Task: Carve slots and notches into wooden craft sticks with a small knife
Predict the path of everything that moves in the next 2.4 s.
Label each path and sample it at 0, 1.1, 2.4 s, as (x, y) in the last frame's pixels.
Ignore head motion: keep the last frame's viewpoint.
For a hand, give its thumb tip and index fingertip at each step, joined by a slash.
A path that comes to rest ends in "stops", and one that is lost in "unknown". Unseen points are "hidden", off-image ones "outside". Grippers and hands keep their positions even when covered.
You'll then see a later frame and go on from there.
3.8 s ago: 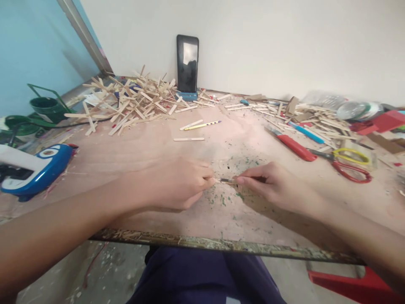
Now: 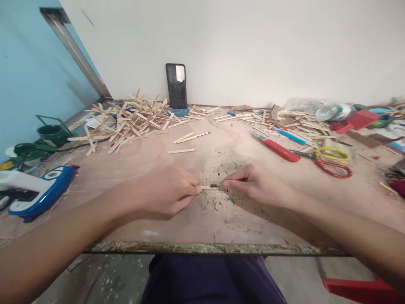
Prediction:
small carving knife: (229, 182) (227, 172) (247, 168)
right hand: (220, 185)/(231, 198) (229, 175)/(224, 171) (232, 168)/(241, 181)

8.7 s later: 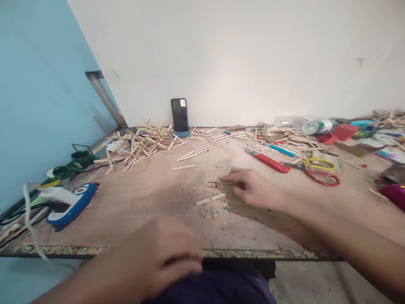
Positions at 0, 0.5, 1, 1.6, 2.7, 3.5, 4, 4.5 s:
small carving knife: (227, 183) (228, 180) (227, 185) (229, 185) (226, 198) stops
left hand: (203, 272)/(199, 273) (205, 202)/(202, 205) (203, 200)/(203, 202) (203, 198)/(202, 201) (205, 199)/(202, 203) stops
right hand: (237, 188)/(219, 181) (227, 183)/(226, 189) (226, 186)/(219, 186) (226, 188)/(222, 189) (225, 198)/(221, 201) (224, 199)/(222, 204) (221, 196)/(222, 207) (226, 196)/(217, 197)

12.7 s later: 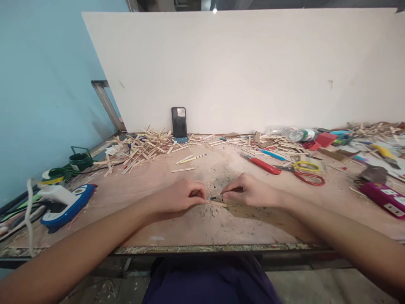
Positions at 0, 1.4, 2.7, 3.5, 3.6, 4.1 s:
small carving knife: (227, 193) (227, 201) stops
wooden craft stick: (214, 203) (212, 216) stops
left hand: (206, 202)/(203, 205) (206, 211)/(203, 213) stops
right hand: (223, 196)/(226, 205) (224, 205)/(220, 207) (224, 207)/(221, 211) stops

